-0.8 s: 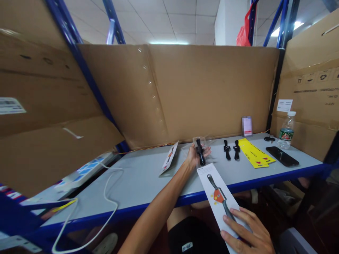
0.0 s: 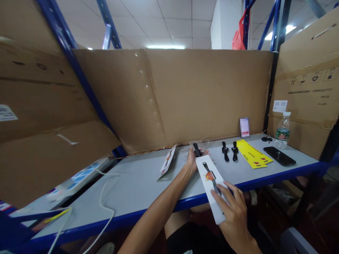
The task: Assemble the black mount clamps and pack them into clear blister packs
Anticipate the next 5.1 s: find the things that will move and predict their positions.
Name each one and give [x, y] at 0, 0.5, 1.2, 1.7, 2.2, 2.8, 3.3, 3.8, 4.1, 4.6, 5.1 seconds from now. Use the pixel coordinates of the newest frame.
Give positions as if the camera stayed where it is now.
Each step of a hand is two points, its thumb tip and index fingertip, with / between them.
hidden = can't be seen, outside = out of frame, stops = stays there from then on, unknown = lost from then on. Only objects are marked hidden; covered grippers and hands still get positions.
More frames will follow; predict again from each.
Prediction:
yellow and white printed card: [213, 187] [202, 159] [202, 155] hidden hidden [150, 171] stops
black mount clamp: [235, 150] [235, 150] [235, 150] [235, 150] [235, 150] [235, 150] [235, 150] [234, 150] [234, 149] [242, 138] [227, 159]
clear blister shell: hidden hidden hidden [204, 146] [204, 146] [206, 149] [211, 144] [225, 136] [220, 145] [210, 152] [216, 169]
right hand: [221, 201]/[210, 189] [209, 171]/[202, 154] [218, 170]/[215, 151] [236, 163]/[234, 161] [236, 165]/[232, 165] [237, 166]/[232, 166] [245, 162]/[243, 158] unknown

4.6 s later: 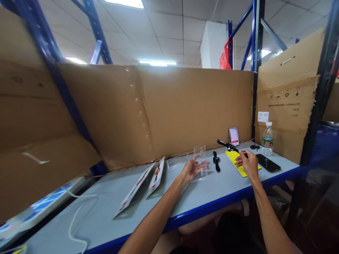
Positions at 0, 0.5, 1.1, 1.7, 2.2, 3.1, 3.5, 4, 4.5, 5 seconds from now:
black mount clamp: [231, 147] [218, 169] [216, 175] [221, 167] [211, 175] [195, 162] [195, 162] [195, 162] [199, 160] [202, 166]
clear blister shell: [200, 163] [205, 180] [208, 181] [207, 179] [207, 180] [195, 165] [194, 163] [192, 162] [196, 162] [198, 166]
yellow and white printed card: [236, 161] [236, 161] [236, 161] [236, 161] [236, 161] [240, 162] [241, 160] [243, 153] [235, 161] [235, 162]
left hand: [200, 162]/[200, 155] [208, 159]/[217, 164] [211, 161]/[220, 167] [209, 160]/[218, 164] [211, 162]/[219, 168] [187, 157]/[194, 154] [187, 157]/[194, 153] [186, 156]/[193, 152] [194, 155]/[201, 152] [204, 157]/[212, 161]
right hand: [238, 150]/[238, 154] [230, 155]/[232, 159] [226, 161]/[225, 160] [232, 152]/[235, 154] [217, 157]/[219, 155] [248, 168]/[253, 164] [251, 167]/[256, 159] [253, 158]/[253, 155] [236, 175]/[231, 163] [220, 164]/[216, 158]

